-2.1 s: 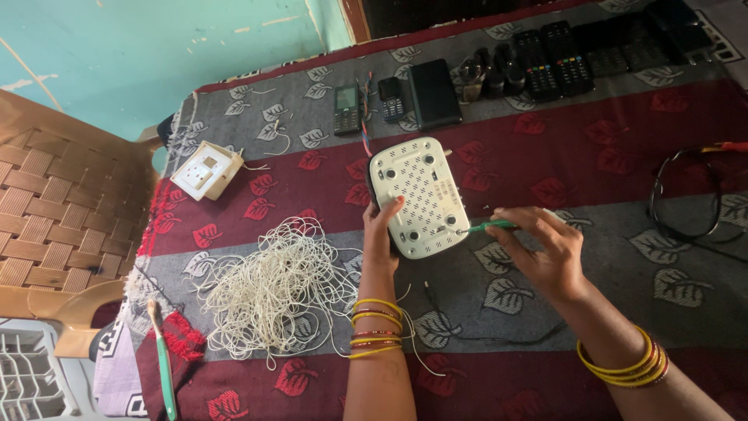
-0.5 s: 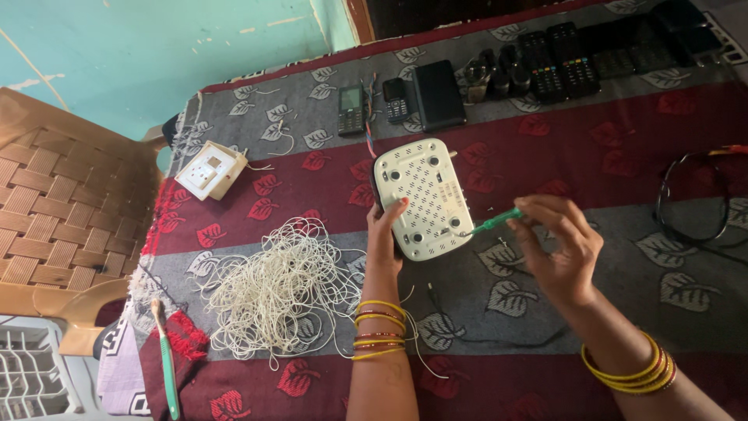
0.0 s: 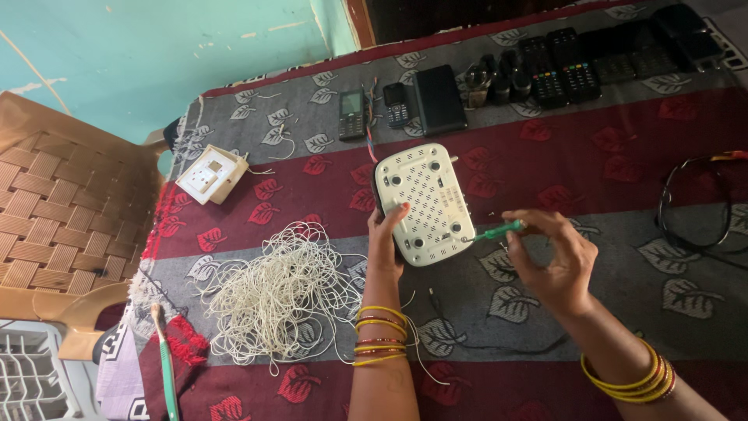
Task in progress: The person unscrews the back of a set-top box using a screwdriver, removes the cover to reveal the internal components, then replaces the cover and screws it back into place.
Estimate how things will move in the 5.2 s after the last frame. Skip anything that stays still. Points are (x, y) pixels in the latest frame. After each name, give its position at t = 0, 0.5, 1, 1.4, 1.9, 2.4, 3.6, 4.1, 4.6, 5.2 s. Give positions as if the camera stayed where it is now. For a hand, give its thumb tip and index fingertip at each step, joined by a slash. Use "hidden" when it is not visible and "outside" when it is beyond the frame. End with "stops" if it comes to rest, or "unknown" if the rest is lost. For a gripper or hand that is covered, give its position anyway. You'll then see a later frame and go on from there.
green screwdriver: (496, 232) (497, 228) (495, 230) (496, 230) (495, 231) (492, 234) (492, 236) (523, 244) (556, 253) (556, 253)
right hand: (510, 229)/(521, 215) (512, 226)/(523, 213) (507, 230)/(520, 216) (506, 231)/(519, 216) (504, 231)/(520, 218) (499, 236)/(514, 223) (509, 229)/(510, 227) (551, 204)/(535, 208) (468, 243)/(469, 234) (475, 240)/(481, 234)

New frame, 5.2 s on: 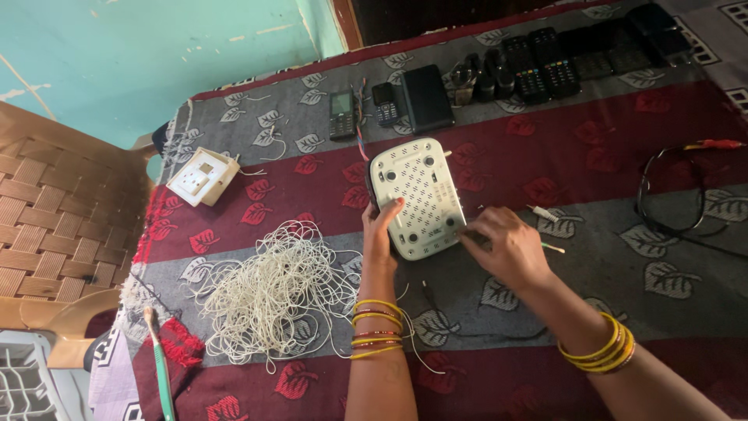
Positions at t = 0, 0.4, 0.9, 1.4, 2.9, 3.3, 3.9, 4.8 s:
white and black set-top box: (416, 198) (415, 197) (415, 198) (417, 199) (418, 199) (418, 201) (417, 220) (516, 288)
left hand: (397, 201)/(395, 191) (397, 202)/(396, 189) (398, 202)/(399, 189) (399, 203)/(400, 190) (400, 203)/(396, 192) (398, 204)/(399, 194) (367, 213)/(384, 196) (492, 285)/(490, 242)
right hand: (464, 236)/(470, 230) (456, 244)/(457, 231) (459, 239)/(464, 231) (461, 236)/(472, 229) (459, 243)/(463, 233) (468, 246)/(472, 238) (503, 226)/(511, 218) (542, 310)/(534, 275)

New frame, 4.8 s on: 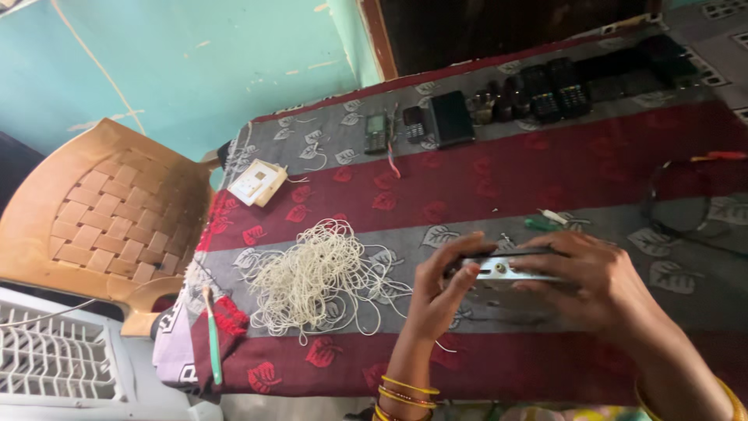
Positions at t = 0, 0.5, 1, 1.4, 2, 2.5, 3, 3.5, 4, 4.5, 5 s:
white and black set-top box: (505, 271) (540, 296) (535, 297) (516, 294) (507, 292) (502, 284) (471, 213) (468, 209) (470, 202) (469, 211) (460, 220)
left hand: (482, 265)/(483, 234) (526, 313)/(519, 255) (506, 317)/(519, 266) (496, 314)/(489, 260) (482, 297)/(455, 257) (467, 296)/(454, 276) (429, 243)/(426, 227) (420, 219)/(425, 200) (414, 217)/(411, 190) (430, 212)/(408, 185) (413, 212)/(414, 204)
right hand: (528, 292)/(520, 261) (547, 318)/(545, 269) (554, 310)/(553, 283) (539, 311)/(541, 264) (533, 298)/(534, 256) (524, 291)/(553, 236) (516, 202)/(516, 179) (504, 205)/(501, 174) (510, 200)/(511, 180) (499, 197)/(507, 172) (490, 211)/(501, 177)

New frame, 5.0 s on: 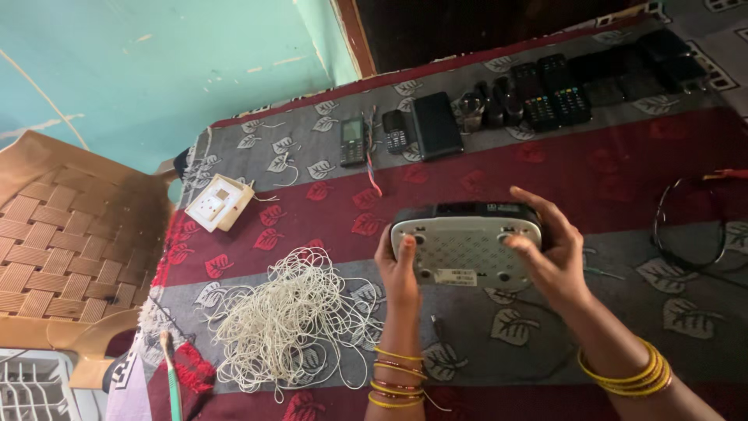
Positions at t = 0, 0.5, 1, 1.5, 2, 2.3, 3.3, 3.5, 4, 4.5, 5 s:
white and black set-top box: (464, 246) (474, 248) (397, 208) (424, 216) (437, 221) (440, 222) (441, 220) (442, 221) stops
tiny metal screw: hidden hidden (505, 261) (505, 258) (508, 216) (494, 221) (495, 218) (497, 219) (501, 221) (502, 225) (500, 219)
left hand: (408, 235)/(409, 222) (417, 238)/(419, 233) (340, 226)/(352, 217) (367, 215)/(378, 217) (384, 217)/(388, 217) (387, 216)/(394, 218) (388, 218)/(394, 219) (389, 217)/(396, 217) (395, 218)/(399, 220) (402, 220)/(403, 222) (394, 220)/(399, 224)
right hand: (502, 240)/(515, 195) (517, 226)/(522, 211) (521, 236)/(515, 230) (508, 264)/(514, 261) (520, 224)/(515, 215) (501, 228)/(496, 218) (501, 220)/(502, 213) (501, 223)/(503, 216) (502, 226)/(506, 217) stops

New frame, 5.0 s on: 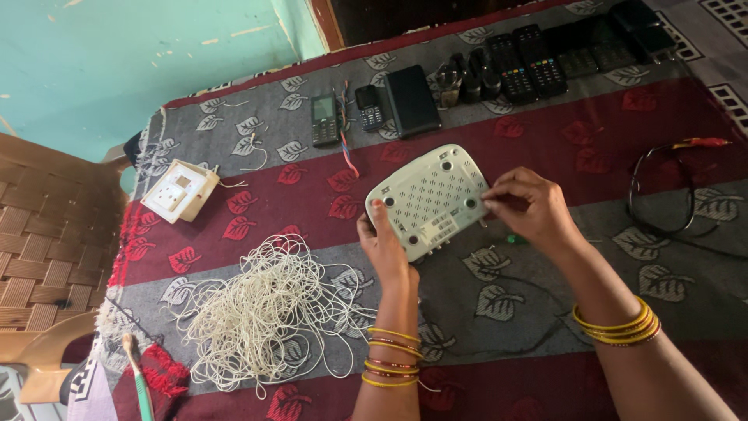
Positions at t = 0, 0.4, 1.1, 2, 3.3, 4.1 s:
white and black set-top box: (429, 201) (430, 201) (408, 200) (419, 235) stops
green screwdriver: (518, 240) (518, 240) (518, 240) hidden (521, 204) (489, 210)
left hand: (375, 204)/(380, 208) (376, 204)/(380, 206) (353, 201)/(350, 200) (431, 225)/(418, 210) (461, 252)/(464, 245) (460, 252)/(461, 249)
right hand: (489, 204)/(485, 196) (489, 200)/(490, 197) (496, 209)/(494, 203) (492, 215)/(484, 208) (518, 210)/(509, 191) (497, 200)/(502, 179)

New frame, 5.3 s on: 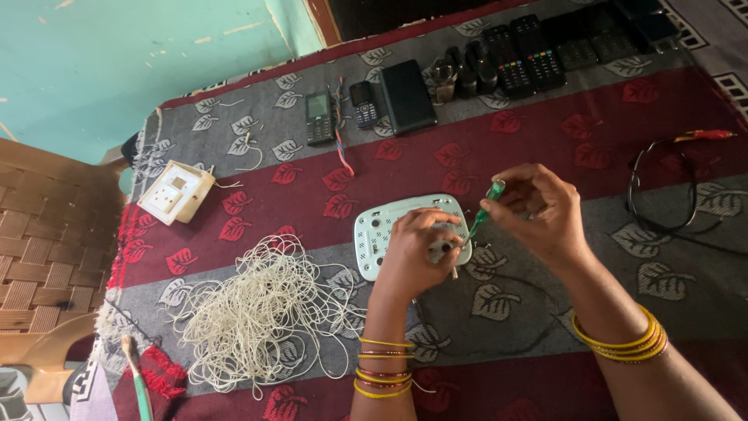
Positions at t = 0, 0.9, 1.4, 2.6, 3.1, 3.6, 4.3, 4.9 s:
green screwdriver: (483, 213) (478, 216) (490, 208) (478, 220) (477, 220) (480, 226) (482, 209) (497, 193)
left hand: (455, 252)/(456, 246) (456, 254)/(457, 247) (455, 254)/(461, 246) (446, 250)/(451, 239) (442, 243)/(448, 233) (441, 242)/(447, 232) (428, 226)/(429, 213) (461, 278)/(453, 259)
right hand: (488, 202)/(497, 183) (481, 210)/(488, 187) (500, 194)/(508, 175) (483, 211)/(487, 191) (482, 212)/(486, 191) (488, 216)/(480, 196) (491, 194)/(495, 178) (514, 172)/(525, 155)

